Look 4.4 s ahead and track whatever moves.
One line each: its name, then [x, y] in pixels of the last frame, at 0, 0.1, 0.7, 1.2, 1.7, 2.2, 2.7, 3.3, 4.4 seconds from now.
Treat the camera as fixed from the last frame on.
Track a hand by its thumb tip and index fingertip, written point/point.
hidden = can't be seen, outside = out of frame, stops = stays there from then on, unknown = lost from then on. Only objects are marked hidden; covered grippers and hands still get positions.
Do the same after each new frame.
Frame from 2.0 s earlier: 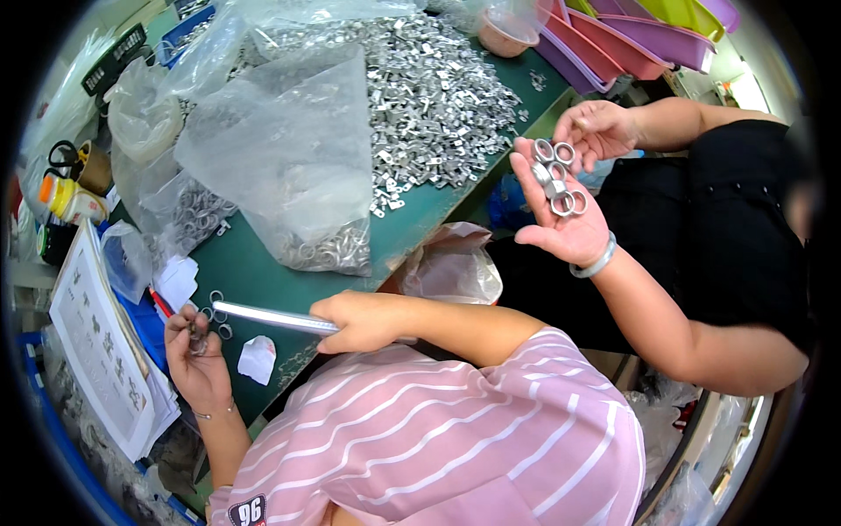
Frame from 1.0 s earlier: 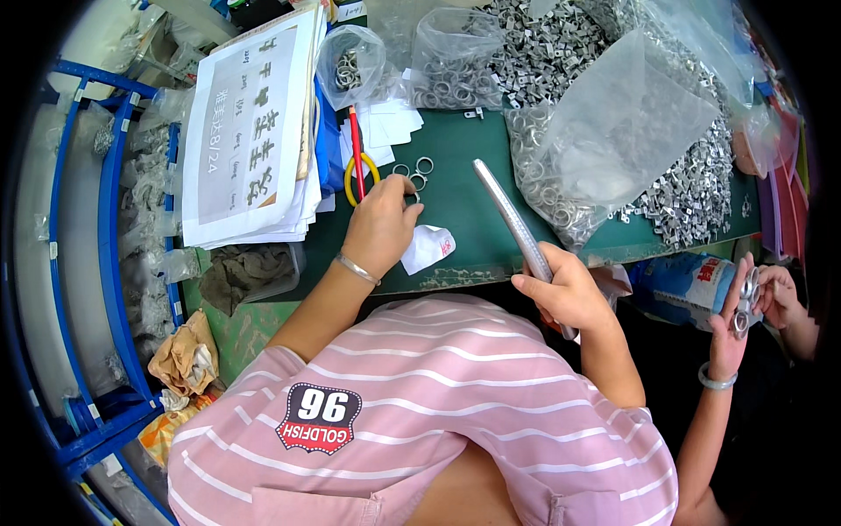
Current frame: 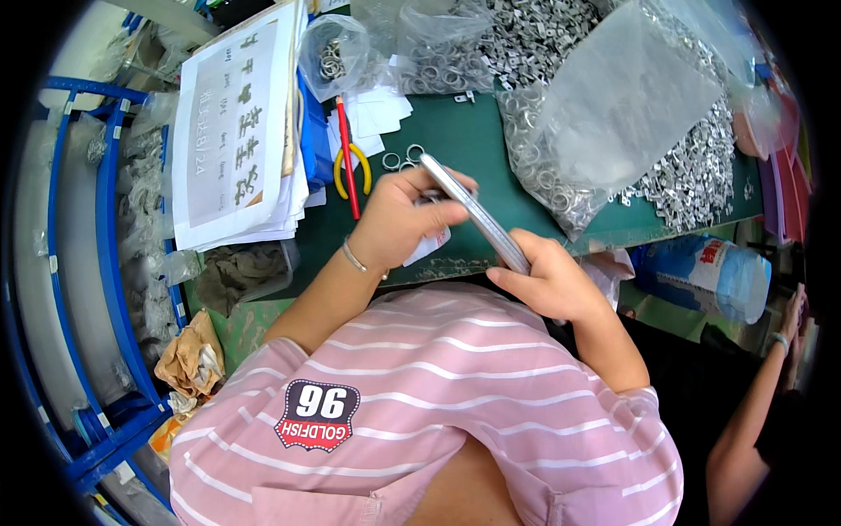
steel ring sizing mandrel: [497, 237] [488, 231] [541, 235] [556, 227] [529, 231] [491, 231] [532, 235] [518, 245] [528, 237]
handful of metal rings: [431, 197] [452, 221] [425, 20] hidden hidden hidden hidden hidden hidden
metal ring: [415, 153] [415, 153] hidden hidden [450, 140] [489, 226] hidden hidden hidden
metal ring: [392, 160] [392, 160] [392, 160] [392, 160] [392, 160] [392, 160] [421, 161] [458, 162] [444, 149]
left hand: [463, 216]/[469, 192] [482, 248]/[486, 218] outside [422, 128]/[416, 121] [441, 141]/[453, 128] [472, 217]/[483, 201] [421, 177]/[407, 172] [456, 167]/[464, 164] [438, 166]/[437, 147]
right hand: [497, 276]/[511, 266] [491, 274]/[506, 264] [525, 277]/[546, 278] [539, 266]/[557, 269] [515, 267]/[534, 266] [497, 276]/[510, 268] [521, 272]/[540, 271] [509, 278]/[524, 273] [519, 276]/[536, 273]

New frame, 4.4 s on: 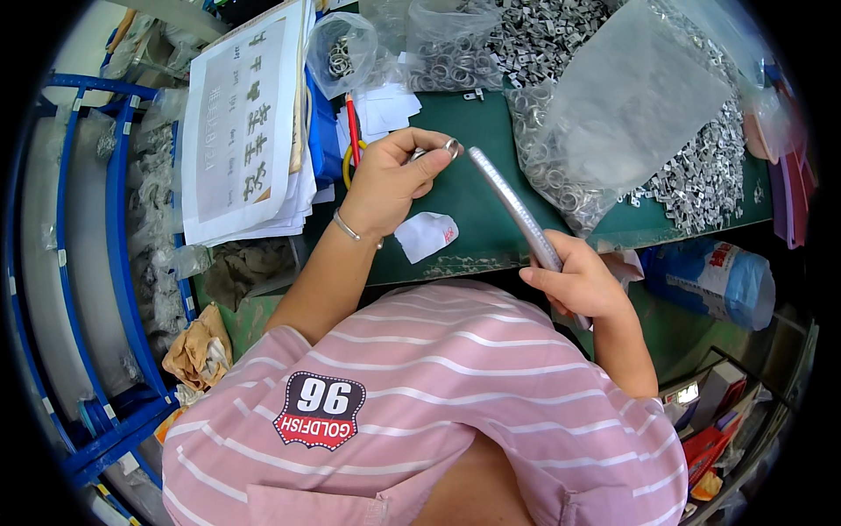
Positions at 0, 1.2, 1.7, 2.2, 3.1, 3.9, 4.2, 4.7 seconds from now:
steel ring sizing mandrel: [536, 237] [583, 244] [548, 235] [729, 172] hidden hidden hidden hidden
white paper slip with red print: [426, 235] [426, 235] [425, 239] [398, 243] [424, 180] [445, 201] [460, 118] [473, 27]
left hand: [447, 165]/[447, 145] [488, 37]/[473, 25] [420, 234]/[427, 217] [392, 207]/[414, 184] [421, 191]/[441, 146] [425, 162]/[433, 167] [428, 175]/[431, 181] [436, 188]/[435, 190]
right hand: [526, 276]/[543, 274] [559, 278]/[578, 279] [537, 272]/[555, 271] [716, 156]/[727, 151] [738, 106]/[754, 100] [460, 171]/[470, 165] outside [490, 21]/[485, 25]

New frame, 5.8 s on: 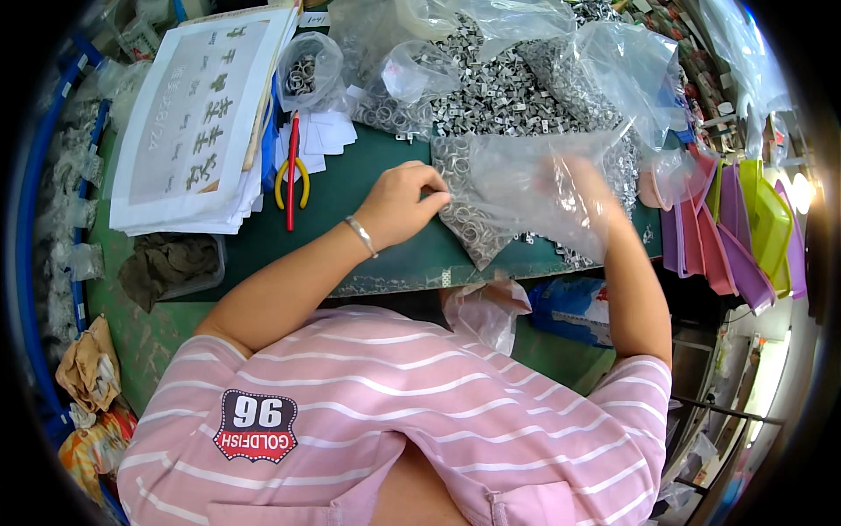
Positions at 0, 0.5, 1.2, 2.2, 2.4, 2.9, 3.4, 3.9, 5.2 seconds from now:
clear plastic ring bag: hidden [669, 141] [376, 211] [371, 191] [375, 176] [388, 166] [409, 144] [416, 129] [558, 165]
left hand: [446, 197]/[440, 191] [462, 162]/[472, 128] [316, 242]/[318, 212] [311, 191]/[324, 170] [348, 200]/[314, 150] [363, 185]/[351, 172] [367, 234]/[345, 185] [358, 145]/[383, 146] [389, 193]/[387, 169]
right hand: [550, 156]/[537, 162] [762, 154]/[750, 111] [399, 259]/[409, 241] [419, 188]/[424, 178] [428, 159]/[431, 157] [407, 175]/[413, 150] [439, 147]/[437, 145] [416, 151]/[420, 127] [716, 156]/[718, 150]

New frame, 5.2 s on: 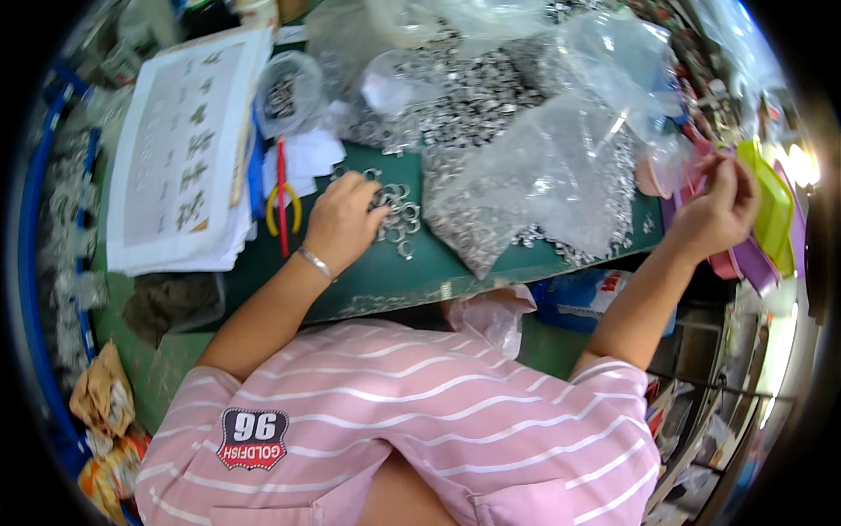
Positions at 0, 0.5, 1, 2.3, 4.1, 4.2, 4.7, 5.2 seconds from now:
steel ring sizing mandrel: hidden [610, 121] [662, 226] [394, 271] [413, 275] [413, 276] [397, 279] [454, 253]
metal ring: hidden hidden [343, 202] [366, 248] hidden hidden hidden hidden
metal ring: hidden hidden hidden hidden [344, 211] [343, 214] [378, 269] hidden
left hand: [379, 209]/[375, 184] [349, 195]/[351, 196] [328, 202]/[348, 185] [364, 262]/[366, 232] [333, 216]/[339, 210] [336, 219]/[340, 208] [377, 292]/[382, 246] [360, 217]/[350, 213]
right hand: [713, 148]/[715, 142] [597, 127]/[600, 137] [658, 251]/[641, 210] [431, 313]/[427, 279] [443, 323]/[438, 295] [442, 324]/[437, 296] [428, 319]/[420, 284] [463, 299]/[461, 272]

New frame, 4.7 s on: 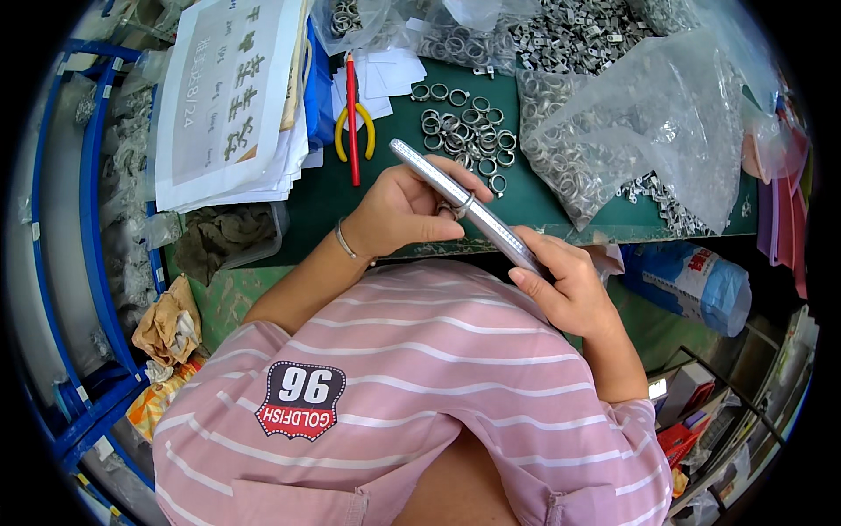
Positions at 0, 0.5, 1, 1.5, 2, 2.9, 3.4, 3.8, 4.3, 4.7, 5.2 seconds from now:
steel ring sizing mandrel: [486, 220] [555, 198] [517, 225] [489, 216] [556, 195] [503, 219] [487, 219] [540, 211] [556, 213] [520, 220] [487, 208]
metal ring: hidden [450, 140] [446, 135] [472, 196] hidden hidden hidden hidden hidden hidden hidden
metal ring: hidden hidden hidden hidden [473, 158] [430, 134] [471, 204] hidden hidden hidden hidden
metal ring: hidden hidden hidden hidden hidden hidden [497, 183] [497, 183] [488, 160] [453, 139] [469, 195]
left hand: [461, 233]/[471, 179] [447, 143]/[436, 139] [434, 140]/[448, 129] [473, 210]/[473, 181] [470, 161]/[467, 152] [409, 129]/[430, 131] [478, 235]/[481, 196] [397, 118]/[418, 104] [480, 167]/[484, 164] [437, 148]/[434, 110] [458, 203]/[474, 167]
right hand: [517, 273]/[513, 230] [559, 254]/[561, 221] [537, 279]/[537, 242] [518, 270]/[517, 226] [559, 256]/[562, 220] [532, 279]/[530, 239] [521, 277]/[520, 235] [557, 275]/[556, 240] [562, 273]/[560, 238] [541, 278]/[541, 242] [519, 267]/[517, 224]

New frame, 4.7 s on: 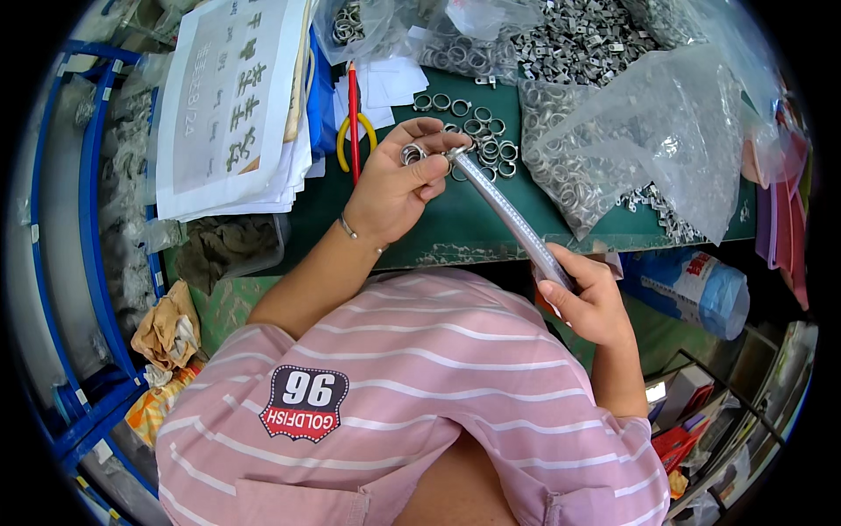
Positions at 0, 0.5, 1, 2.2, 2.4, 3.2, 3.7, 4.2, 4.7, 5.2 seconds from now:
steel ring sizing mandrel: [522, 230] [489, 219] [503, 222] [457, 207] stops
white paper slip with red print: [473, 18] [473, 18] [473, 18] [473, 18] [473, 18] [473, 18] [473, 18] [473, 18] [540, 12] [546, 21]
small clear plastic bag: hidden hidden hidden outside hidden [460, 59] [454, 60] [449, 73] outside [451, 7]
small open bag of rings: [470, 39] [470, 39] [470, 39] [470, 39] [470, 39] [470, 39] [470, 39] [470, 39] [523, 21] [540, 26]
metal ring: [457, 151] [473, 208] [409, 143] hidden hidden hidden hidden hidden hidden hidden
left hand: [440, 159]/[437, 121] [462, 215]/[477, 179] [403, 151]/[419, 141] [426, 152]/[431, 139] [429, 157]/[436, 141] [462, 81]/[465, 54] [428, 18]/[436, 12] [374, 38]/[388, 12] outside [440, 4]/outside
right hand: [542, 288]/[542, 252] [520, 277]/[518, 235] [531, 268]/[530, 225] outside unknown

